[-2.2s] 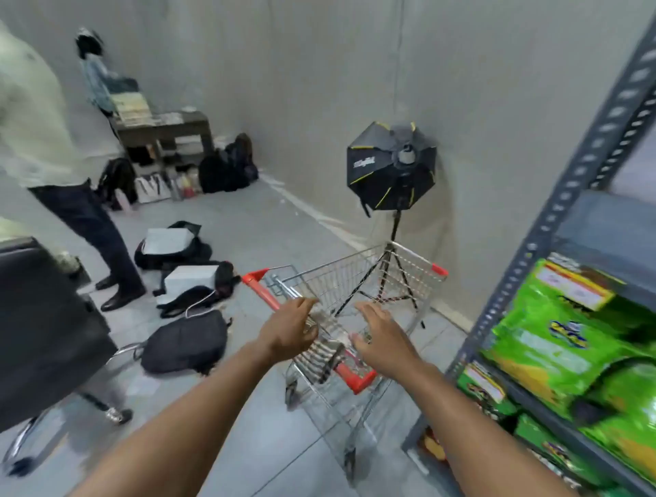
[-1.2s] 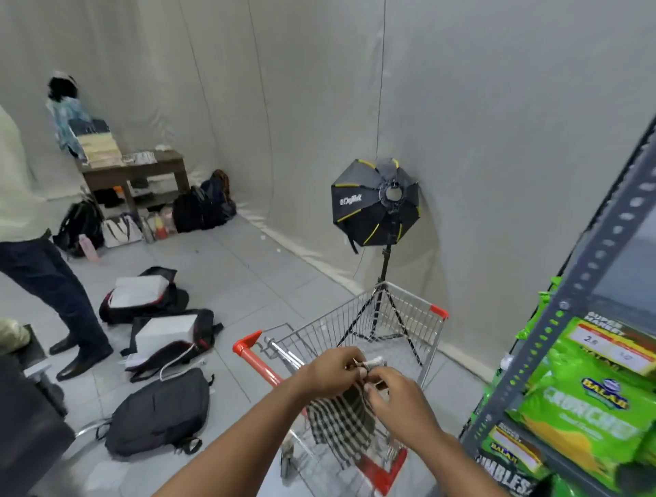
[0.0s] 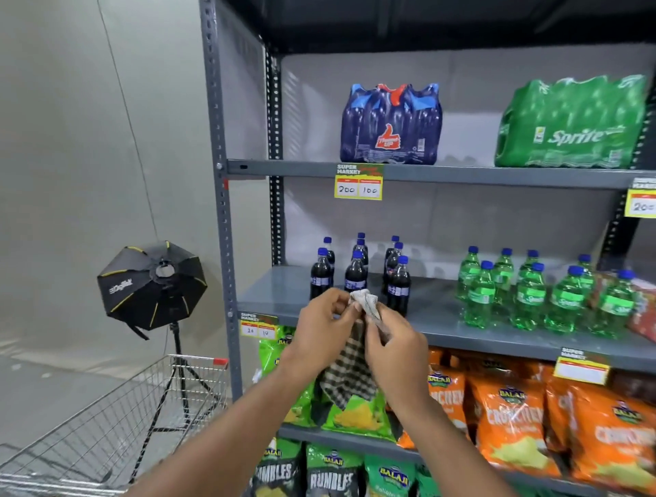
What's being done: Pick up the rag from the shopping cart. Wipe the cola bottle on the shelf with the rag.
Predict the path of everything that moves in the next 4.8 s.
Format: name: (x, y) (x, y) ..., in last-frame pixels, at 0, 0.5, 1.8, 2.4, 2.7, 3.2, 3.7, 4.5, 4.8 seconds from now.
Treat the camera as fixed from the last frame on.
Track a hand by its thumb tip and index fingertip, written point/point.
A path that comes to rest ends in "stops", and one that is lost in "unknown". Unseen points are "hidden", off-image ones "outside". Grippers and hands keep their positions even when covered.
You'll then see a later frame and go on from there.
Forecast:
checkered rag: (351, 359) (370, 335) (368, 276) (363, 274) (362, 273) (352, 271) (349, 284) (354, 282) (356, 283)
small cola bottle with blue cap: (356, 277) (356, 277) (357, 278) (355, 270) (355, 267) (354, 258) stops
left hand: (359, 302)/(359, 308) (358, 294)/(370, 290) (361, 241)/(371, 250) (357, 231)/(372, 241) (355, 228)/(369, 238) (354, 228)/(371, 238) (350, 227)/(363, 237) (348, 218)/(361, 230) (345, 219)/(359, 230)
right hand: (368, 320)/(366, 301) (387, 322)/(381, 293) (381, 267)/(369, 247) (380, 260)/(362, 244) (378, 261)/(364, 246) (367, 266)/(355, 251) (363, 282)/(349, 265) (368, 285)/(349, 271) (370, 286)/(348, 272)

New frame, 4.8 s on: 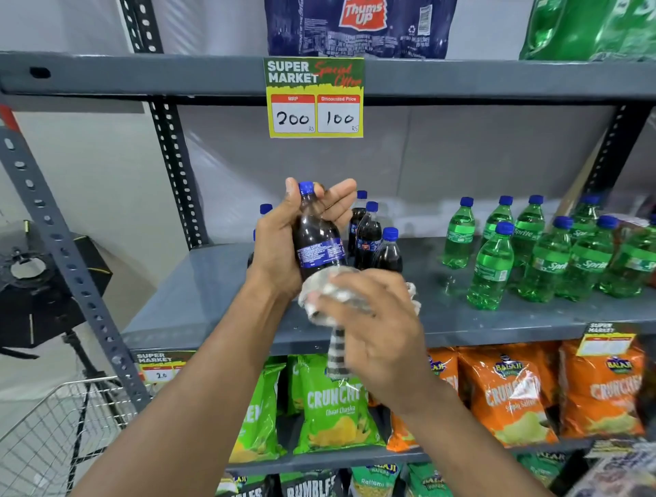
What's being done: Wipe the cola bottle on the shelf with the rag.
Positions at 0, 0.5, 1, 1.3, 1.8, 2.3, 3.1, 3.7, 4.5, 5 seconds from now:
checkered rag: (336, 302) (353, 333) (376, 305) (349, 307) (339, 313) (343, 338) (422, 367) (447, 364) (456, 312) (437, 294)
small cola bottle with blue cap: (319, 249) (320, 250) (348, 256) (350, 254) (354, 254) (350, 268) (330, 278) (345, 260) stops
small cola bottle with blue cap: (388, 256) (388, 256) (388, 256) (388, 256) (388, 256) (388, 256) (388, 256) (425, 267) (538, 256) (591, 235)
left hand: (297, 178)/(328, 199) (297, 175)/(329, 196) (325, 182)/(356, 202) (329, 187)/(359, 206) (334, 184)/(364, 202) (329, 198)/(359, 215) (327, 231)/(332, 232) (406, 231)/(395, 206) (418, 210)/(432, 223) (407, 194)/(429, 208)
right hand: (363, 306)/(321, 286) (363, 300)/(356, 272) (381, 277)/(374, 251) (372, 309)/(339, 288) (358, 321)/(331, 293) (360, 351)/(330, 325) (445, 355)/(413, 323) (465, 357)/(436, 323) (487, 304)/(457, 261) (465, 274)/(429, 244)

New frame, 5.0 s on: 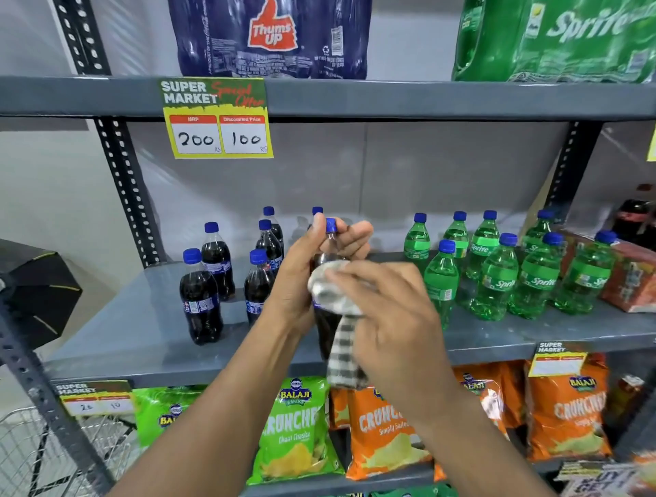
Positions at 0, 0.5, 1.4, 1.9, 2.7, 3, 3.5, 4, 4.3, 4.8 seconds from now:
checkered rag: (343, 323) (330, 325) (334, 332) (325, 356) (325, 330) (321, 334) (320, 325) (343, 378) (352, 383) (358, 386)
small cola bottle with blue cap: (330, 292) (324, 290) (311, 301) (316, 288) (311, 276) (308, 282) (312, 285) (316, 286) (323, 292) (330, 298)
left hand: (323, 216)/(347, 230) (325, 219)/(348, 231) (314, 213)/(342, 230) (307, 204)/(334, 220) (300, 201)/(327, 215) (302, 205)/(328, 211) (304, 208)/(333, 212) (302, 202)/(331, 207) (311, 207)/(340, 212) (322, 212)/(348, 218)
right hand: (373, 302)/(337, 269) (363, 303)/(331, 271) (367, 306)/(338, 279) (354, 337)/(325, 314) (352, 312)/(325, 285) (350, 313)/(322, 285) (349, 305)/(323, 273) (363, 310)/(359, 289) (368, 324)/(368, 302) (371, 323)/(367, 298)

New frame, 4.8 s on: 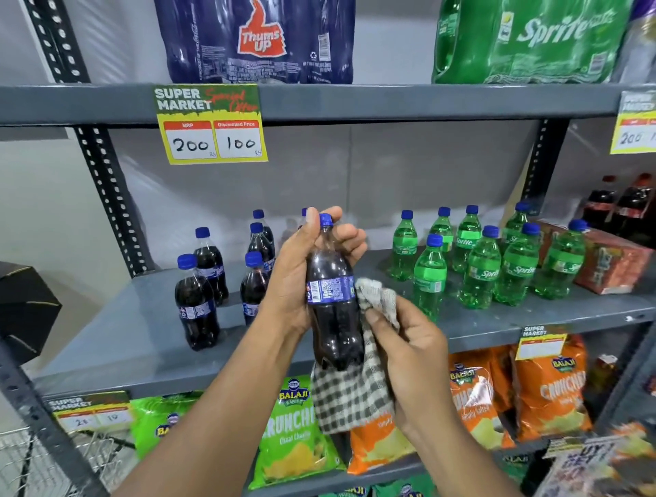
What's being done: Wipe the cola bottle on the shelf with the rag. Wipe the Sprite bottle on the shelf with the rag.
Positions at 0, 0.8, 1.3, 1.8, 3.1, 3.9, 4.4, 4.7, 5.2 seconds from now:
checkered rag: (361, 377) (428, 397) (439, 396) (510, 398) (447, 321) (475, 391) (480, 423) (476, 433) (442, 471)
small green Sprite bottle: (429, 278) (429, 278) (429, 278) (433, 279) (450, 273) (423, 294) (430, 313) (431, 316) (436, 325)
left hand: (317, 212)/(343, 217) (338, 250)/(345, 250) (343, 244)/(335, 232) (448, 247)/(442, 235) (442, 212)/(474, 227) (402, 209)/(430, 229) (406, 222)/(433, 250) (414, 220)/(439, 251) (418, 224)/(441, 257)
right hand: (369, 316)/(365, 293) (431, 357)/(426, 334) (443, 362)/(440, 339) (518, 374)/(505, 344) (477, 298)/(447, 269) (468, 334)/(476, 300) (473, 339)/(486, 317) (484, 351)/(490, 318) (455, 373)/(442, 345)

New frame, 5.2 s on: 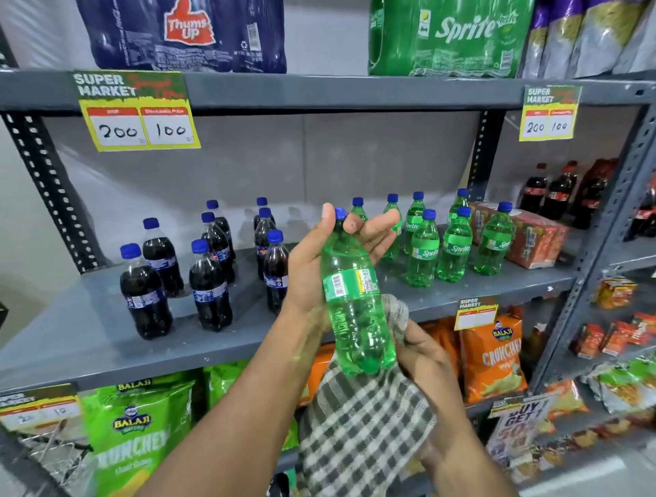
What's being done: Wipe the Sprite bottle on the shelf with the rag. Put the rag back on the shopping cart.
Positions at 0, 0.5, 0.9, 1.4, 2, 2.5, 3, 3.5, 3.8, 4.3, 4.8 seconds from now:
checkered rag: (364, 420) (391, 337) (332, 308) (413, 328) (349, 307) (426, 334) (435, 341) (423, 341) (328, 383) outside outside
small green Sprite bottle: (355, 293) (350, 285) (345, 268) (349, 271) (357, 263) (372, 264) (382, 257) (381, 253) (381, 253) hidden hidden
left hand: (339, 204)/(358, 233) (339, 204)/(354, 231) (336, 196)/(353, 223) (349, 201)/(362, 230) (359, 202)/(368, 224) (379, 223)/(388, 230) (397, 215)/(385, 221) (406, 261)/(398, 239) (310, 348)/(304, 328) outside unknown
right hand: (378, 337)/(368, 313) (396, 293)/(377, 269) (349, 313)/(326, 303) (326, 336)/(323, 354) (361, 325)/(337, 318) (439, 311)/(422, 295) (441, 317)/(434, 306) (421, 300)/(427, 288) (308, 348)/(315, 331) outside outside

